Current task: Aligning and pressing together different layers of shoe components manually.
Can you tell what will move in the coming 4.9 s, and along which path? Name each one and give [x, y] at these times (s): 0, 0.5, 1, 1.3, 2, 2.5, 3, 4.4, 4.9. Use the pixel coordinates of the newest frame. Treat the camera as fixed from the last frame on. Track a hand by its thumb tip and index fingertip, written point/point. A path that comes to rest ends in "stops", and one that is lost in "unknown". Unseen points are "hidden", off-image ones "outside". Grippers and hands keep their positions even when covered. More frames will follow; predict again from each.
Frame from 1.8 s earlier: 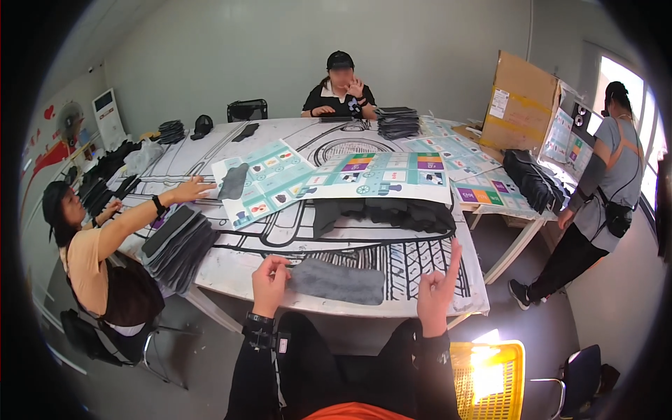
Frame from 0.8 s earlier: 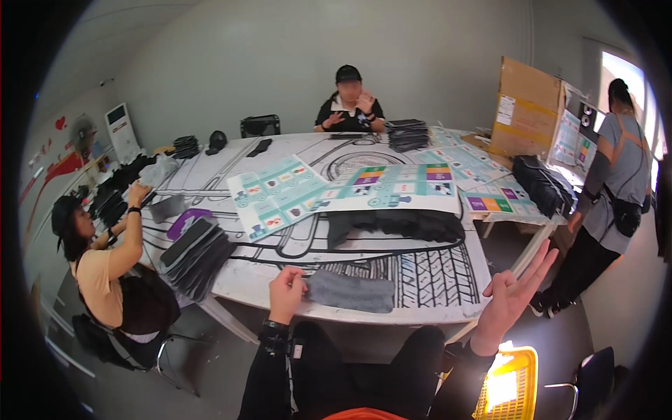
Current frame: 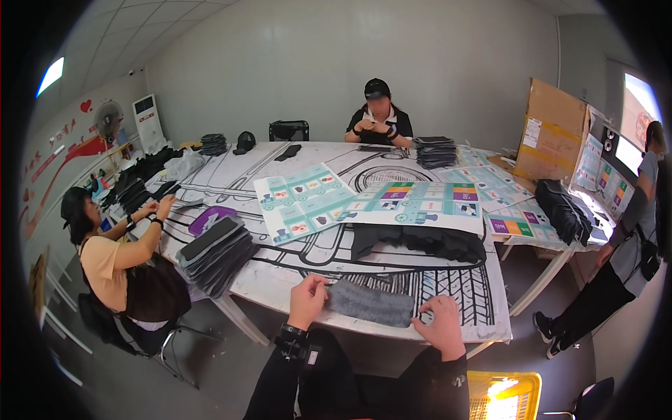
left hand: [321, 284]/[326, 282] [323, 284]/[327, 282] [317, 281]/[322, 281] [316, 281]/[319, 280] [321, 281]/[323, 265] [323, 282]/[327, 280] [322, 282]/[326, 279] [364, 235]/[359, 234] [295, 259]/[300, 252]
right hand: [416, 321]/[425, 312] [415, 324]/[417, 320] [416, 323]/[418, 320] [418, 322]/[423, 320] [427, 313]/[433, 310] [429, 313]/[433, 313] [428, 313]/[433, 312] [445, 309]/[449, 294] outside/[360, 415]

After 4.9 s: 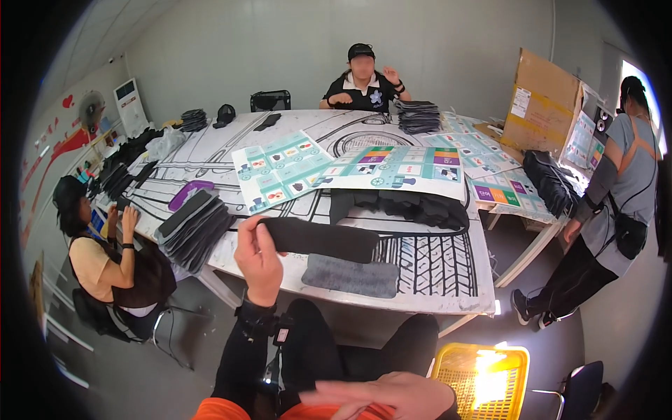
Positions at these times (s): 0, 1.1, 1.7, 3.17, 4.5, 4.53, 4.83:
black fabric shoe layer: [318, 239] [305, 288] [344, 318] [356, 281] stops
left hand: [270, 225]/[275, 219] [252, 281]/[260, 278] [283, 296]/[293, 291] [320, 287]/[311, 283] stops
right hand: outside/[326, 388] [440, 402]/[409, 364] [399, 348]/[469, 312] [398, 294]/[397, 285] stops

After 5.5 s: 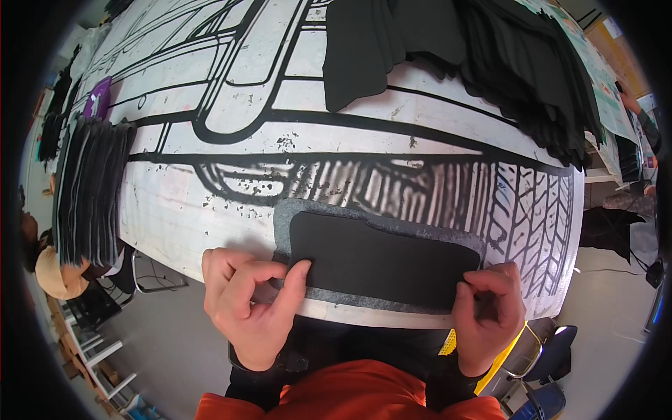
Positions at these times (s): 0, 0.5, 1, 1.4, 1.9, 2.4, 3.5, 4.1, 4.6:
left hand: [296, 265]/[275, 273] [300, 266]/[283, 275] [307, 268]/[287, 274] [306, 270]/[283, 274] [304, 268]/[264, 261] [294, 267]/[253, 258] [271, 279]/[243, 240] [377, 300]/[385, 256] [384, 287]/[398, 244]
right hand: [460, 284]/[470, 278] [469, 286]/[475, 280] [468, 286]/[474, 279] [460, 284]/[468, 277] [459, 284]/[467, 277] [465, 292]/[477, 272] [490, 300]/[499, 296] [395, 308]/[423, 265] [392, 286]/[422, 243]

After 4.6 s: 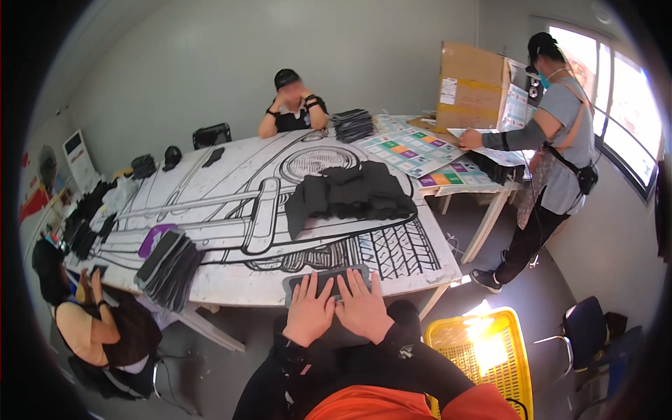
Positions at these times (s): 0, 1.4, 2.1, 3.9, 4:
grey fabric shoe panel: [327, 285] [325, 301] [156, 224] [162, 254] [162, 254]
black fabric shoe layer: [327, 283] [325, 301] [156, 224] [162, 254] [162, 254]
left hand: [333, 301]/[331, 279] [295, 310]/[298, 314] [136, 250]/[133, 252] [300, 257]/[304, 266] [300, 257]/[304, 266]
right hand: [339, 303]/[342, 277] [354, 315]/[346, 286] [382, 280]/[376, 272] [371, 261]/[366, 261] [371, 261]/[366, 261]

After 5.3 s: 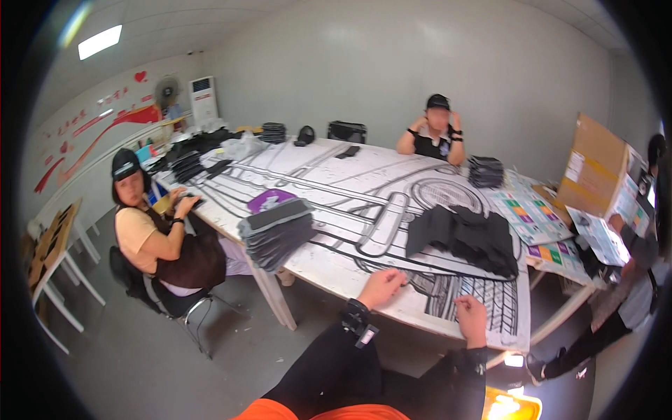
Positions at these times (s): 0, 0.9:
left hand: [402, 274]/[401, 282] [383, 264]/[380, 274]

